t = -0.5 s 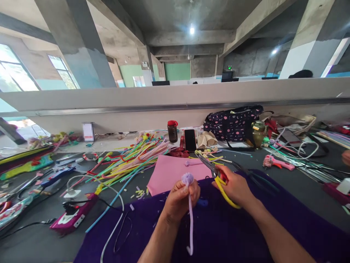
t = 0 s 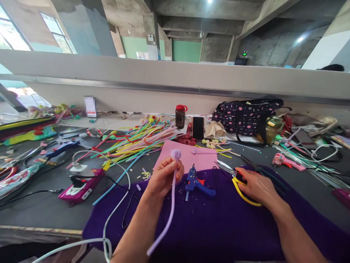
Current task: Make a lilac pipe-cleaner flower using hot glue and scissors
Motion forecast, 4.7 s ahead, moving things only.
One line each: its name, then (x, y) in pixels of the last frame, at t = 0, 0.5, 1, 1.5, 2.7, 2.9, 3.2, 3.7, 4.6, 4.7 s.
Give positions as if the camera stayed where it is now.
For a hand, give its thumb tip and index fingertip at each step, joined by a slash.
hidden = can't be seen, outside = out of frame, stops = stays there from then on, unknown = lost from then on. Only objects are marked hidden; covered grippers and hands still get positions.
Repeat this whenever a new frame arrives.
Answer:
lilac pipe-cleaner flower with stem: (176, 155) (171, 154) (173, 156) (176, 156) (180, 157) (186, 160) (186, 161) (182, 159) stops
blue hot glue gun: (196, 183) (196, 183) (198, 178) (196, 178) (215, 156) (214, 156) (215, 156) (206, 163) (185, 165) (185, 165)
left hand: (177, 163)/(177, 171) (173, 163)/(173, 168) (175, 163)/(176, 170) (178, 164)/(177, 169) (182, 166)/(181, 171) (186, 168)/(184, 175) (187, 169)/(185, 175) (183, 168)/(182, 174) stops
right hand: (241, 182)/(236, 169) (206, 189)/(204, 178) (201, 186)/(203, 183) (199, 187)/(201, 185) (218, 161)/(209, 160) (215, 173)/(208, 160) (214, 175)/(208, 158) (205, 175)/(200, 169) (211, 160)/(209, 159) (217, 157)/(214, 155)

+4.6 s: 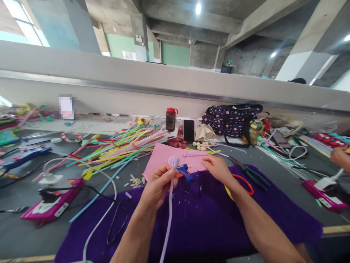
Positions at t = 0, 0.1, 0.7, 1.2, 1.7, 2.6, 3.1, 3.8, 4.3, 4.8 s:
lilac pipe-cleaner flower with stem: (173, 162) (173, 162) (184, 168) (197, 175) (191, 168) (193, 170) (192, 174) (189, 167) (175, 160) (174, 158)
green-handled pliers: (247, 170) (247, 170) (247, 170) (247, 170) (247, 170) (251, 167) (211, 172) (206, 177) (206, 179) (207, 173)
left hand: (176, 171)/(174, 177) (176, 171)/(174, 176) (187, 175)/(186, 181) (197, 182)/(196, 186) (192, 176)/(192, 182) (192, 178)/(190, 185) (190, 180)/(190, 185) (185, 172)/(187, 175) (174, 166)/(179, 171) (172, 164)/(177, 169)
right hand: (203, 163)/(201, 162) (208, 159)/(206, 158) (218, 155)/(215, 154) (203, 187)/(195, 175) (228, 157)/(223, 155) (251, 171)/(253, 164) (214, 175)/(205, 172) (207, 182)/(198, 175) (210, 183)/(198, 177) (206, 181)/(200, 171)

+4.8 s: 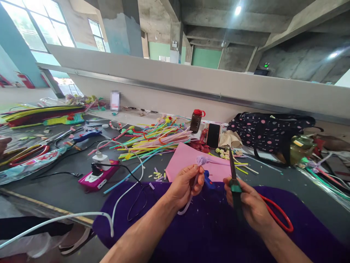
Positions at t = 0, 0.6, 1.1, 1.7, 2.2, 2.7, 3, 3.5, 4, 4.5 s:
lilac pipe-cleaner flower with stem: (201, 161) (194, 157) (190, 154) (204, 163) (212, 172) (223, 189) (227, 197) (230, 203) (210, 176) (212, 178)
green-handled pliers: (235, 186) (240, 186) (235, 185) (226, 206) (240, 176) (232, 176) (230, 177) (225, 181) (232, 188) (213, 195)
left hand: (199, 167)/(203, 173) (195, 165)/(197, 170) (189, 160)/(193, 163) (207, 170)/(208, 175) (216, 179)/(219, 184) (226, 194)/(230, 201) (230, 200)/(233, 209) (231, 208)/(233, 220) (210, 183)/(215, 185) (211, 185)/(215, 190)
right hand: (234, 194)/(226, 182) (232, 190)/(233, 193) (229, 190)/(225, 191) (224, 210)/(229, 212) (232, 181)/(231, 186) (225, 181)/(225, 184) (222, 183)/(222, 185) (221, 187)/(222, 192) (222, 192)/(225, 197) (214, 200)/(212, 199)

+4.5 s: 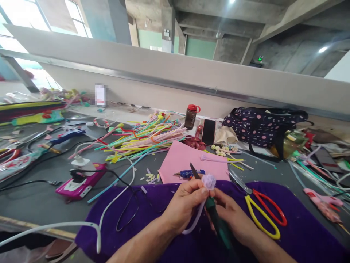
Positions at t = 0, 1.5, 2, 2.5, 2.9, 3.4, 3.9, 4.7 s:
lilac pipe-cleaner flower with stem: (208, 183) (191, 151) (191, 154) (191, 155) (193, 157) (192, 158) stops
green-handled pliers: (209, 202) (227, 176) (224, 182) (225, 186) (221, 187) stops
left hand: (208, 191)/(211, 196) (189, 157)/(190, 161) (190, 158)/(192, 167) (195, 159)/(194, 151) (194, 159)/(195, 153) (193, 162)/(191, 153) stops
right hand: (210, 205)/(208, 203) (228, 192)/(231, 198) (227, 201)/(228, 205) (228, 205)/(231, 210) (225, 208)/(230, 213) (226, 209)/(225, 210) (226, 209)/(227, 210) (226, 207)/(231, 206)

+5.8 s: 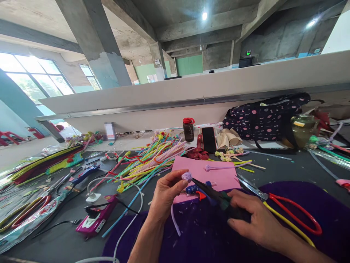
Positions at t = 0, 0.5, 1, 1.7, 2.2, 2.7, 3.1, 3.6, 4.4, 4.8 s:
lilac pipe-cleaner flower with stem: (186, 177) (186, 177) (186, 176) (187, 180) (188, 183) (180, 174) (184, 177) (185, 178) (182, 176) (180, 176)
left hand: (189, 182)/(187, 172) (189, 180)/(187, 172) (188, 181)/(188, 172) (188, 184)/(189, 176) (189, 186)/(192, 179) (177, 176)/(184, 173) (181, 178)/(187, 175) (183, 179)/(188, 175) (180, 178)/(186, 173) (179, 178)/(184, 174)
right hand: (234, 222)/(240, 221) (234, 222)/(238, 220) (233, 222)/(238, 219) (236, 222)/(239, 220) (238, 222)/(240, 218) (241, 226)/(247, 220) (238, 226)/(244, 220) (237, 226)/(243, 221) (239, 231)/(242, 222) (238, 231)/(242, 223)

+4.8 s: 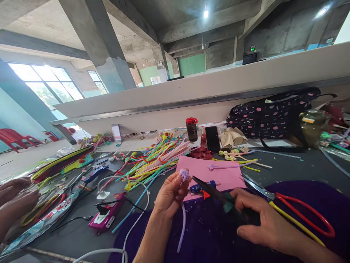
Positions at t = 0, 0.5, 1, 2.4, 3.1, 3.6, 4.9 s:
lilac pipe-cleaner flower with stem: (184, 175) (183, 172) (187, 174) (188, 176) (189, 176) (188, 176) (191, 182)
left hand: (182, 177)/(187, 173) (184, 180)/(187, 170) (187, 182)/(189, 172) (190, 181)/(191, 174) (191, 180)/(192, 173) (191, 181)/(192, 173) (193, 184)/(196, 183)

